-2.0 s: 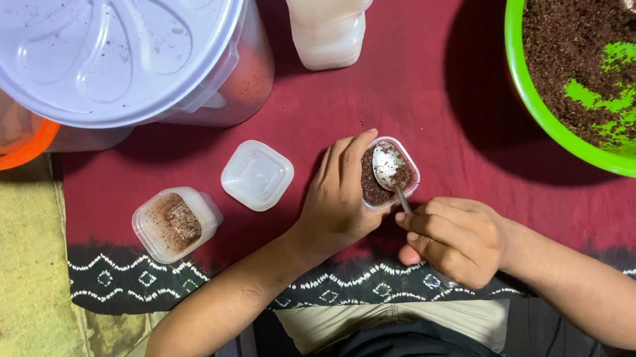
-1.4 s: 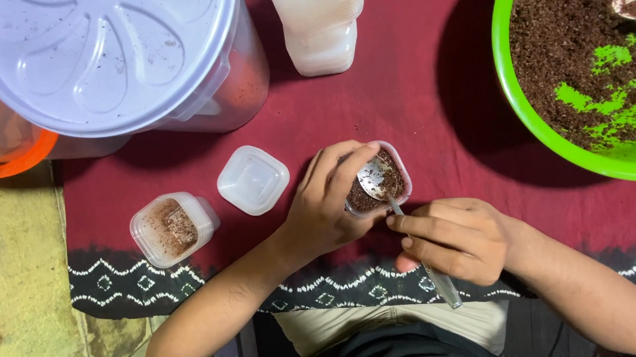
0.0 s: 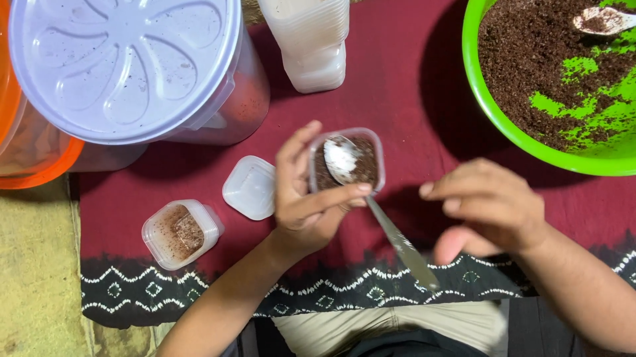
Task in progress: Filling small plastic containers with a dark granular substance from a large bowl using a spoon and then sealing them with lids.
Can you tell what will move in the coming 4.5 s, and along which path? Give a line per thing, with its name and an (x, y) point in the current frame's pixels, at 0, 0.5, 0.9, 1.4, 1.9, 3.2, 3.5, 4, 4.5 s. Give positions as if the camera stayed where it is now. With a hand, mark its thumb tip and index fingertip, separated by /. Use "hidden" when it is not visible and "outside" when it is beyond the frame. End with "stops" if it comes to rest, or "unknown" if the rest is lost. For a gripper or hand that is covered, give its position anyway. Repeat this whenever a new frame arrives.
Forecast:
small clear square container of dark granules: (347, 165) (292, 143) (297, 148) (300, 155) (345, 166) (367, 166) stops
metal spoon: (374, 206) (326, 182) (335, 188) (339, 191) (378, 204) (391, 192) (385, 191) (387, 191) (376, 201)
left hand: (364, 193)/(362, 192) (313, 175)/(315, 169) (318, 180)/(319, 173) (323, 183)/(322, 176) (361, 192)/(362, 190) (373, 193)/(354, 131) (369, 190)/(355, 134) (371, 193)/(356, 136) (361, 199)/(354, 135)
right hand: (437, 247)/(446, 207) (369, 172)/(358, 129) (352, 138)/(352, 136) (624, 74)/(607, 71) (446, 223)/(442, 197) (389, 227)/(392, 221) (385, 220)/(389, 214) (390, 222)/(391, 216) (382, 232)/(383, 223)

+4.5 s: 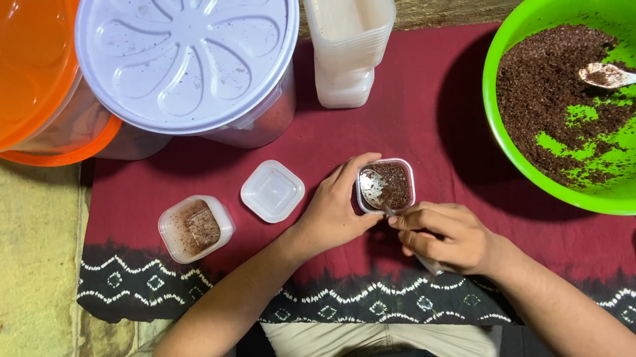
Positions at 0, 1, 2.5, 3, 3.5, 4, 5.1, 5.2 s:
small clear square container of dark granules: (385, 186) (388, 188) (423, 196) (476, 176) (515, 161) (602, 114) (613, 140) (617, 137)
metal spoon: (395, 217) (403, 217) (631, 188) outside outside outside outside outside
left hand: (376, 215)/(377, 153) (383, 218)/(379, 147) (435, 228)/(401, 151) (489, 212)/(444, 123) (531, 203)/(488, 96) (620, 153)/(587, 46) (608, 180)/(624, 61) (604, 178)/(626, 60)
right hand: (399, 248)/(399, 240) (412, 249)/(408, 240) outside outside (635, 132)/(623, 133) outside outside outside

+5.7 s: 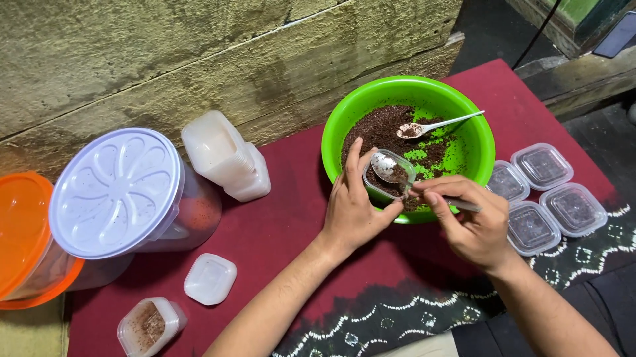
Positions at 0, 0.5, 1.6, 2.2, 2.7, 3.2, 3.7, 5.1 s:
small clear square container of dark granules: (388, 177) (377, 184) (291, 262) (292, 259) (292, 261) (295, 262) stops
metal spoon: (419, 187) (408, 200) (317, 257) (320, 253) (318, 255) (317, 262) (391, 195) (404, 197)
left hand: (396, 202)/(357, 139) (392, 208)/(343, 150) (291, 288)/(269, 222) (295, 284)/(270, 222) (290, 288)/(271, 221) (295, 287)/(273, 223) (307, 291)/(275, 226) (229, 276)/(201, 240)
right hand: (425, 189)/(425, 196) (412, 207)/(413, 211) (331, 261)/(334, 263) (336, 258)/(339, 259) (328, 254)/(331, 260) (329, 265)/(332, 268) (397, 202)/(401, 204) unknown

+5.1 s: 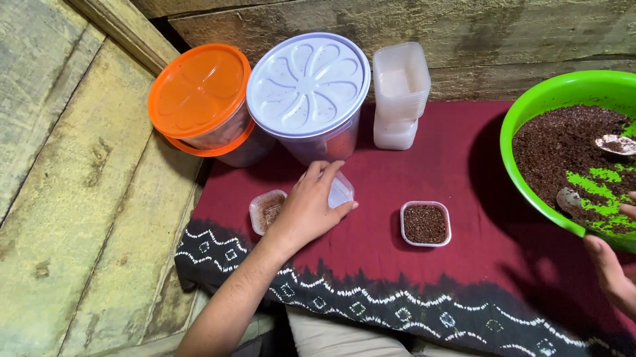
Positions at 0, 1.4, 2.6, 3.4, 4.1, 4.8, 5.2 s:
small clear square container of dark granules: (424, 223) (424, 221) (426, 193) (438, 183) (455, 182) (442, 193) (446, 198)
small clear square lid: (336, 190) (424, 218) (426, 190) (437, 183) (455, 180) (442, 190) (445, 194)
left hand: (356, 204)/(342, 162) (421, 239)/(416, 207) (416, 179)/(419, 157) (423, 178)/(413, 155) (444, 186)/(436, 161) (406, 163)/(426, 164) (415, 165)/(421, 168)

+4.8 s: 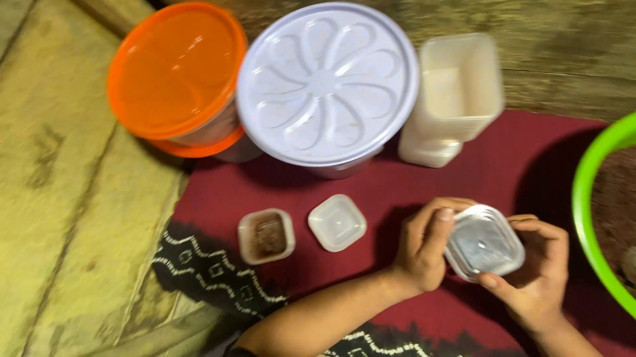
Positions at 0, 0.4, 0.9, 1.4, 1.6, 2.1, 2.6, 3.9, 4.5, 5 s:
small clear square container of dark granules: (482, 245) (483, 246) (500, 229) (491, 238) (492, 241) (489, 252) (479, 252) (473, 298) (475, 304) (482, 315)
small clear square lid: (484, 243) (484, 244) (502, 227) (492, 236) (494, 238) (489, 250) (480, 250) (473, 295) (476, 302) (483, 313)
left hand: (445, 211)/(469, 209) (453, 207)/(458, 207) (469, 225)/(480, 206) (462, 225)/(480, 213) (465, 220)/(481, 204) (474, 209)/(491, 230) (483, 208)/(491, 224) (394, 247)/(412, 190) (431, 293)/(441, 199) (444, 271)/(453, 204)
right hand: (484, 278)/(521, 227) (477, 279)/(512, 210) (513, 255)/(534, 202) (512, 248)/(535, 222) (492, 260)/(531, 220) (522, 251)/(513, 220) (490, 264)/(508, 217) (517, 303)/(532, 250) (483, 307)/(484, 256) (491, 321)/(492, 268)

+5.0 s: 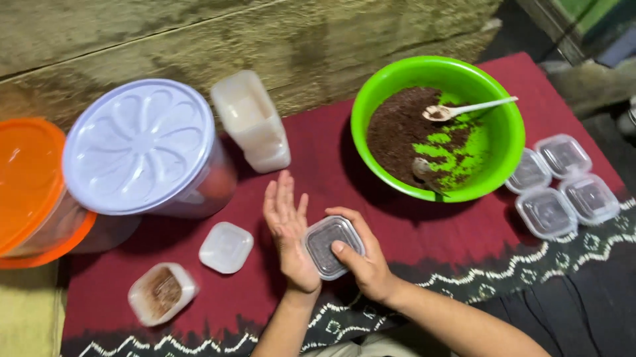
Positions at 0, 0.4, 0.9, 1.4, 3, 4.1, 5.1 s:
small clear square container of dark granules: (333, 248) (412, 268) (605, 223) (609, 142) hidden (590, 141) (590, 141)
metal spoon: (429, 178) (429, 178) (429, 178) (429, 178) (429, 178) (456, 169) (446, 150)
small clear square lid: (333, 246) (415, 266) (612, 220) (616, 137) hidden (601, 133) (601, 133)
small clear square container with brown residue: (159, 295) (159, 295) hidden hidden (168, 288) (133, 283) (273, 231)
left hand: (274, 229)/(274, 185) (322, 223)/(319, 203) (330, 229)/(328, 215) (335, 229)/(333, 216) (198, 294)/(150, 262) (174, 289)/(124, 265) (313, 242)/(262, 198)
right hand: (334, 247)/(328, 214) (390, 304)/(393, 240) (532, 243)/(596, 210) (560, 157)/(606, 136) (524, 212)/(525, 198) (473, 169)/(467, 166) (450, 152)/(450, 134)

